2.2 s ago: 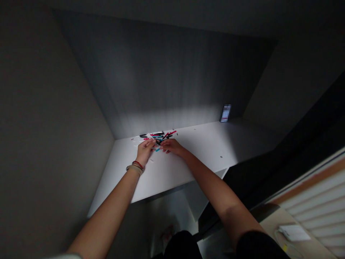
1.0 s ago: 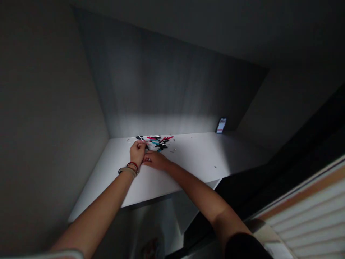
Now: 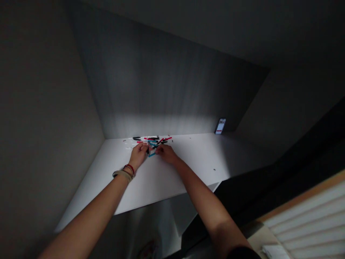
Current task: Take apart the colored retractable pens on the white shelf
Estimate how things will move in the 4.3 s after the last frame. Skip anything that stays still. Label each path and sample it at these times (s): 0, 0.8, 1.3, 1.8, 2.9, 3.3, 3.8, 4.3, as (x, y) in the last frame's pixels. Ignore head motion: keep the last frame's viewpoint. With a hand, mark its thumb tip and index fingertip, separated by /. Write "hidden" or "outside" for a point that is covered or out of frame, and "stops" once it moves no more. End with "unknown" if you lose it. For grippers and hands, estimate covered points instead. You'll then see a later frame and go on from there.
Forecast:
white pen ink refill: (147, 142) (145, 140) (148, 139) (145, 143) (146, 140) (132, 135) (123, 137) (133, 137)
left hand: (149, 145)/(149, 146) (148, 142)/(148, 143) (150, 143)/(148, 144) (146, 143)/(147, 145) (146, 142)/(143, 142) (134, 139)/(135, 138) (130, 139)/(131, 138) (139, 140)/(139, 138)
right hand: (156, 151)/(157, 151) (166, 140)/(166, 141) (167, 142)/(167, 142) (176, 136)/(175, 138) (164, 141)/(163, 144) (164, 141)/(163, 144) (167, 139)/(165, 142) (176, 136)/(173, 138)

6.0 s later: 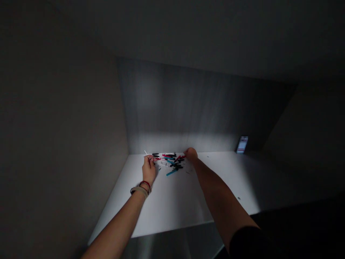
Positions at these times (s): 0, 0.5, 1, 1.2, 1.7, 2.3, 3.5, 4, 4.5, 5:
white pen ink refill: (147, 154) (149, 155) (146, 154) (142, 154) (131, 155) (133, 147) (142, 151) (153, 157) (154, 156) (151, 157)
left hand: (153, 159)/(154, 157) (153, 160)/(157, 160) (149, 160)/(153, 158) (147, 160)/(151, 160) (139, 159)/(140, 159) (141, 156)/(140, 155) (146, 154)/(144, 155) (157, 159)/(158, 162) (156, 159)/(158, 160) (150, 155)/(157, 156)

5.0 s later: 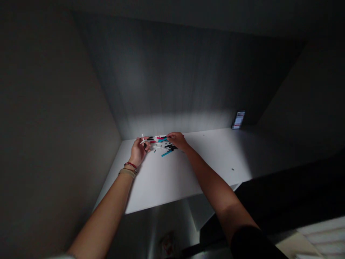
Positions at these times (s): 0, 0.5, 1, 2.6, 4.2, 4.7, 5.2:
white pen ink refill: (143, 140) (152, 144) (152, 143) hidden (129, 138) (138, 146) (140, 147)
teal pen barrel: (163, 140) (161, 138) (161, 136) hidden (132, 140) (138, 147) (141, 148)
left hand: (141, 138)/(149, 138) (154, 145)/(156, 146) (153, 145)/(154, 146) unknown
right hand: (168, 139)/(166, 137) (167, 135)/(165, 132) (166, 134)/(165, 132) (161, 149)/(161, 148) (163, 137)/(164, 137) stops

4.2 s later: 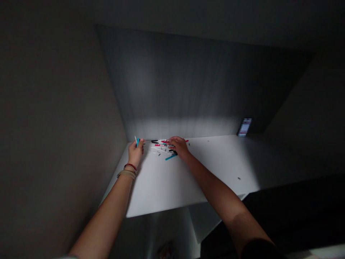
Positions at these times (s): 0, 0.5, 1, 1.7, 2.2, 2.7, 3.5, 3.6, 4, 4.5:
white pen ink refill: (136, 140) (143, 148) (145, 150) (154, 147) (153, 145) (156, 147) (159, 147) stops
teal pen barrel: (138, 142) (143, 150) (146, 151) (155, 148) (154, 146) (156, 148) (160, 150) stops
left hand: (144, 140)/(146, 143) (149, 151)/(145, 153) (150, 153)/(147, 155) (162, 149)/(161, 151) (162, 146)/(162, 145) (162, 147)/(163, 147) (164, 149)/(163, 148) (165, 148)/(163, 148) (164, 148)/(164, 148) (163, 150)/(165, 149)
right hand: (169, 140)/(170, 140) (170, 142)/(170, 142) (169, 142)/(168, 140) (162, 150)/(159, 151) (162, 147)/(161, 149) (163, 147)/(163, 150) (163, 145)/(162, 148) (163, 145)/(162, 147) (164, 143)/(164, 147) (162, 145)/(162, 147)

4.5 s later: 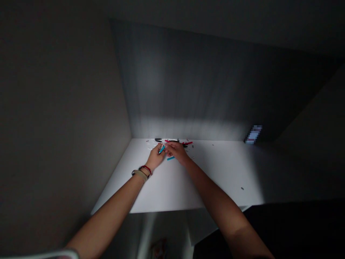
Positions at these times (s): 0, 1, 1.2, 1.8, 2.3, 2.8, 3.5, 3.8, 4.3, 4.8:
teal pen barrel: (162, 150) (162, 151) (163, 150) (163, 150) (175, 145) (167, 150) (159, 142) (159, 141) stops
left hand: (166, 150)/(167, 149) (166, 150)/(167, 148) (167, 151)/(169, 150) (168, 150)/(169, 148) (162, 143)/(163, 150) (167, 150)/(163, 158) (161, 144)/(161, 147) (162, 143)/(162, 147) stops
right hand: (165, 146)/(165, 147) (167, 144)/(168, 145) (167, 146)/(166, 147) (165, 149)/(164, 148) (177, 139)/(176, 139) (168, 146)/(167, 144) (175, 154)/(173, 154) (175, 154)/(174, 154) (174, 153)/(173, 154) (174, 153)/(171, 152)

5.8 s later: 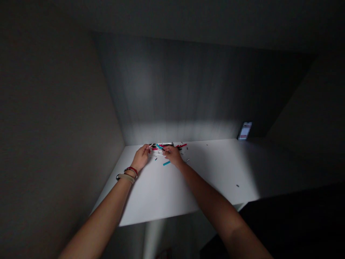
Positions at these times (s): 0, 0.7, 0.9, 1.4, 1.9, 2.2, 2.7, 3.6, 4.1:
left hand: (149, 148)/(153, 150) (150, 151)/(152, 151) (151, 151)/(153, 152) (154, 156)/(160, 148) (151, 159)/(159, 150) (151, 158)/(159, 149) (149, 155)/(156, 144) (155, 153)/(158, 151) (154, 150)/(156, 150)
right hand: (162, 152)/(163, 150) (165, 152)/(163, 150) (166, 153)/(163, 151) (164, 155)/(160, 154) (162, 153)/(159, 150) (162, 151)/(162, 155) (165, 149)/(165, 154) (166, 146)/(167, 151) (167, 145)/(167, 150)

